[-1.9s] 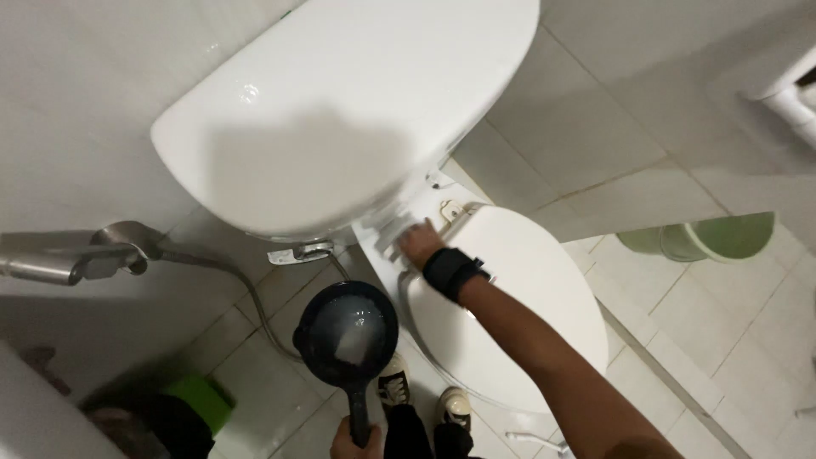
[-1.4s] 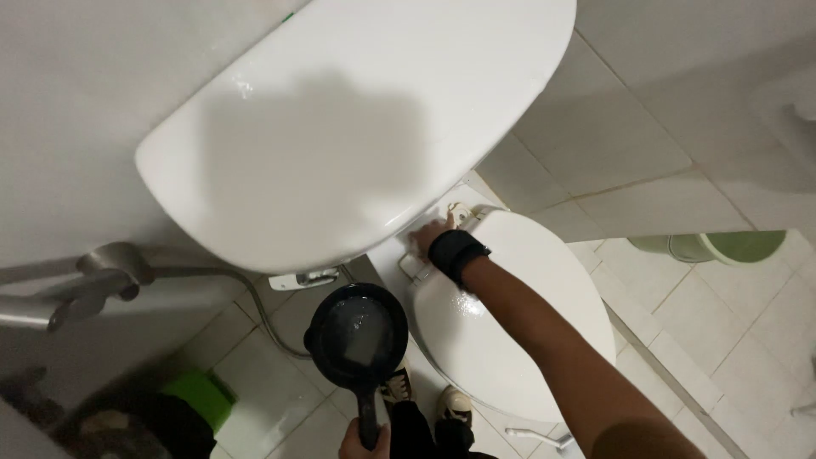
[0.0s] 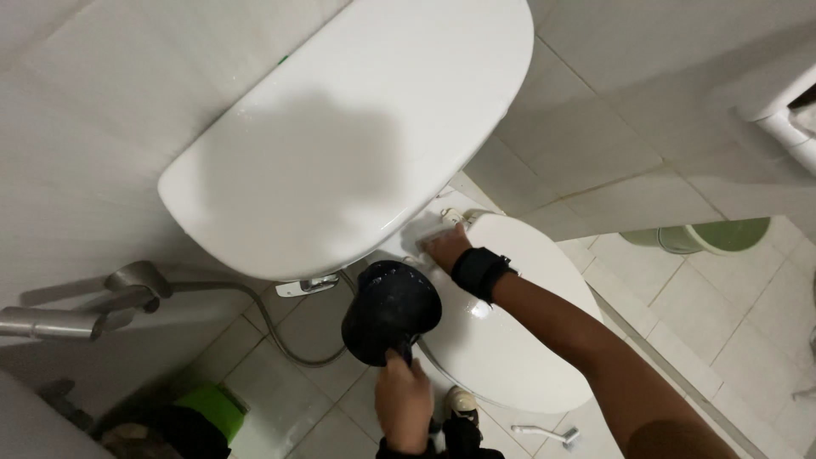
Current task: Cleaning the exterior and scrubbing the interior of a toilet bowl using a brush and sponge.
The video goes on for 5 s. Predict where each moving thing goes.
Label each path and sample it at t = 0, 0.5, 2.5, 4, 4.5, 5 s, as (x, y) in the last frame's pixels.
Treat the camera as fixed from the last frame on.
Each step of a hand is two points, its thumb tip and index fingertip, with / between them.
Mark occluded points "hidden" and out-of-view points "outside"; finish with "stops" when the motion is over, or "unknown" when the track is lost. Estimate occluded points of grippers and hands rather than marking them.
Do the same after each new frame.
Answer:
black water dipper: (390, 314) (362, 344) hidden hidden hidden (389, 351)
short white scrub brush: (422, 238) (434, 227) hidden hidden hidden hidden
left hand: (414, 362)/(401, 359) (383, 428)/(370, 425) unknown
right hand: (431, 252)/(421, 242) (427, 255)/(423, 236) (418, 191)/(414, 176) (439, 162)/(439, 133) (436, 196)/(431, 168) (425, 238)/(416, 228)

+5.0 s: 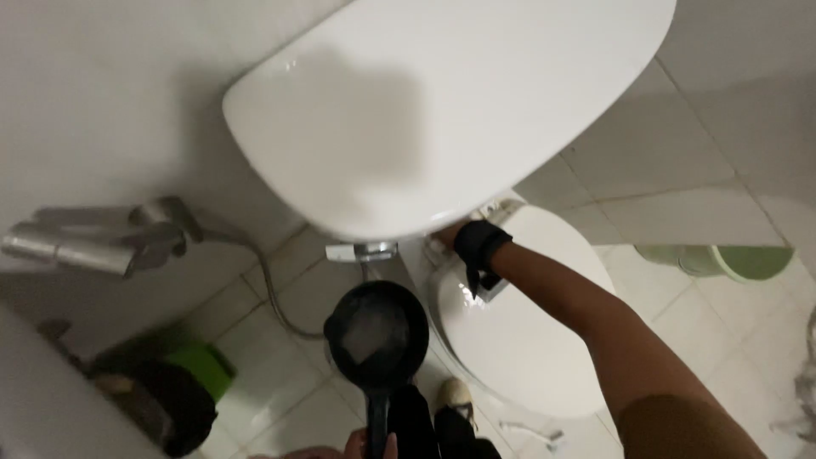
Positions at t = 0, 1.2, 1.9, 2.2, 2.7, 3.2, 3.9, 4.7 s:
black water dipper: (376, 337) (351, 360) (382, 355) (398, 353) (445, 359) (433, 373) outside outside
short white scrub brush: hidden (427, 249) (527, 289) (509, 348) (521, 353) (615, 345) outside outside
left hand: (386, 432)/(372, 432) outside/(361, 455) unknown
right hand: (430, 227)/(422, 215) (412, 277)/(416, 274) (513, 298)/(529, 294) (498, 354)/(506, 339) (514, 356)/(527, 346) (589, 349)/(609, 339) outside outside

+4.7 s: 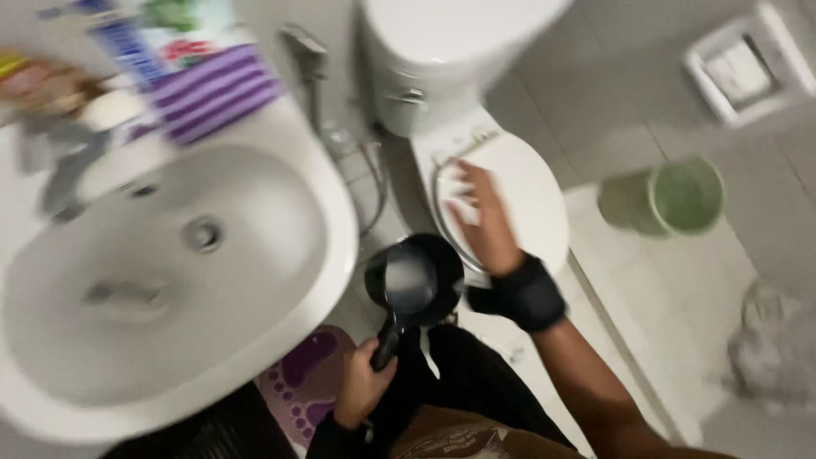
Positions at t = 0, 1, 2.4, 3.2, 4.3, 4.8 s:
black water dipper: (414, 282) (578, 282) (557, 291) (564, 314) (556, 279) (532, 207)
white toilet lid: (514, 204) (514, 204) (497, 224) (501, 218) (557, 148) (512, 98)
left hand: (397, 357)/(389, 352) (520, 310)/(520, 311) (476, 286)/(473, 287) (499, 289)/(498, 289) (499, 190)/(498, 191) (464, 134)/(455, 133)
right hand: (442, 212)/(453, 168) (568, 304)/(557, 303) (534, 315)/(535, 316) (539, 336)/(540, 341) (533, 313)/(542, 305) (508, 242)/(511, 243)

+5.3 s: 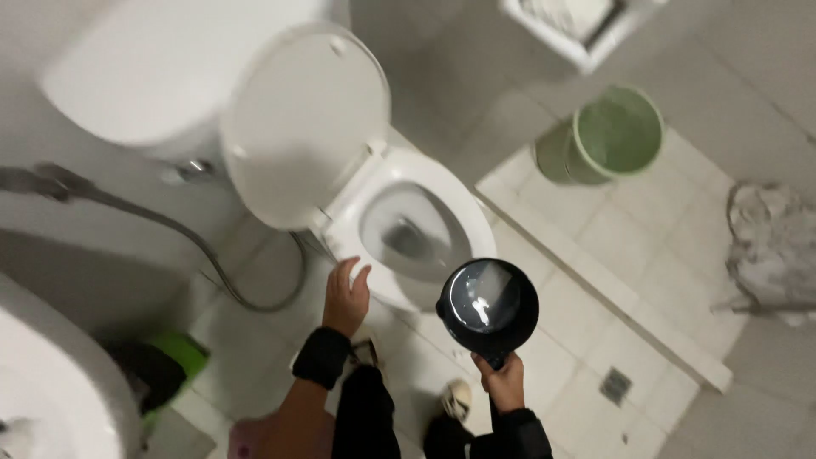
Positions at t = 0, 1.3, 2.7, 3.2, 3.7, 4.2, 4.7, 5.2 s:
black water dipper: (488, 307) (424, 363) hidden (404, 325) (354, 276) (325, 270) (321, 290) (337, 291)
long-handled white brush: hidden (483, 367) (521, 335) (427, 359) (376, 273) (342, 184) (341, 146) (323, 159)
left hand: (368, 280)/(367, 262) (409, 380)/(407, 391) unknown
right hand: (472, 354)/(480, 358) (473, 389)/(468, 392) (522, 363)/(532, 358) (457, 390)/(448, 363) (400, 298)/(396, 280) (372, 214)/(364, 195) (368, 168)/(356, 152) (363, 158)/(336, 158)

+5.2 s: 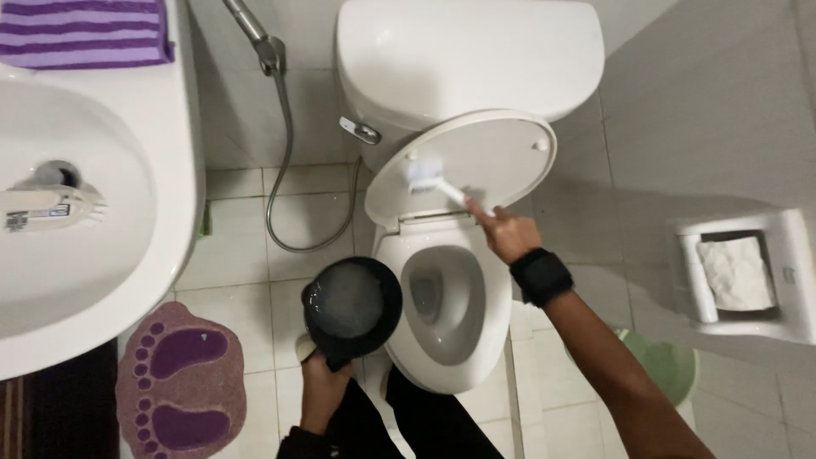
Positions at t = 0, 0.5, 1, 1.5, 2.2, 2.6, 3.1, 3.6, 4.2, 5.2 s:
black water dipper: (352, 307) (350, 316) (378, 303) (397, 283) (368, 307) (361, 313) (383, 301) (417, 273) (402, 274) (389, 296)
long-handled white brush: (446, 187) (431, 188) (420, 291) (437, 272) (432, 208) (439, 225) (464, 221) (434, 285) (510, 221) (488, 228)
left hand: (349, 361)/(344, 347) (348, 369)/(342, 370) (367, 348)/(359, 342) (379, 327)/(375, 325) (361, 350)/(360, 344) (354, 349)/(352, 354) (370, 346)/(365, 346) (410, 320)/(398, 314) (394, 320)/(384, 322) (380, 342)/(370, 344)
right hand: (485, 221)/(466, 199) (462, 220)/(449, 198) (456, 310)/(447, 283) (467, 306)/(463, 285) (472, 231)/(454, 207) (476, 235)/(451, 219) (487, 256)/(482, 234) (458, 311)/(452, 291) (530, 239)/(522, 218) (516, 257)/(506, 232)

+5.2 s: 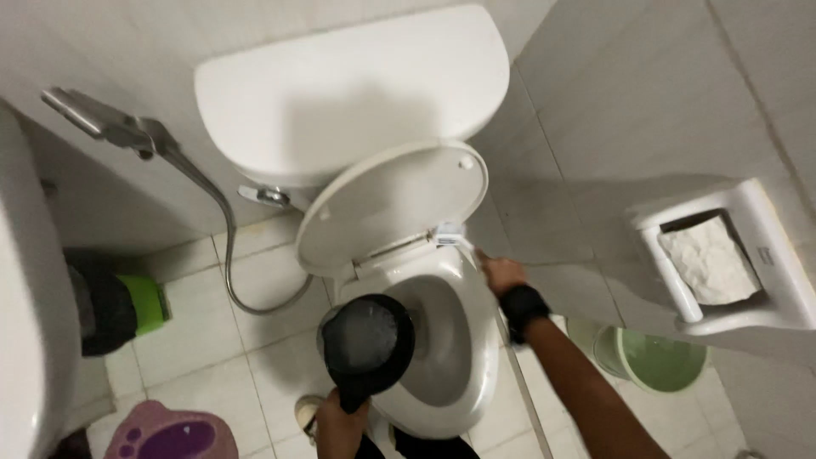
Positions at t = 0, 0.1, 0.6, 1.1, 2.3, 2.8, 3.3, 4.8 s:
black water dipper: (367, 344) (370, 347) (369, 349) (372, 336) (353, 354) (345, 359) (349, 362) (375, 329)
long-handled white brush: (460, 242) (448, 243) (418, 266) (391, 343) (432, 252) (450, 240) (391, 262) (387, 319)
left hand: (365, 398)/(357, 402) (368, 399)/(359, 403) (367, 401)/(358, 410) (368, 389)/(363, 384) (351, 412)/(344, 411) (345, 416)/(337, 415) (347, 418)/(335, 400) (376, 386)/(367, 374)
right hand: (494, 269)/(477, 244) (474, 267)/(464, 247) (448, 287)/(440, 267) (422, 366)/(410, 342) (450, 270)/(445, 254) (469, 258)/(464, 247) (420, 277)/(415, 261) (419, 349)/(409, 322)

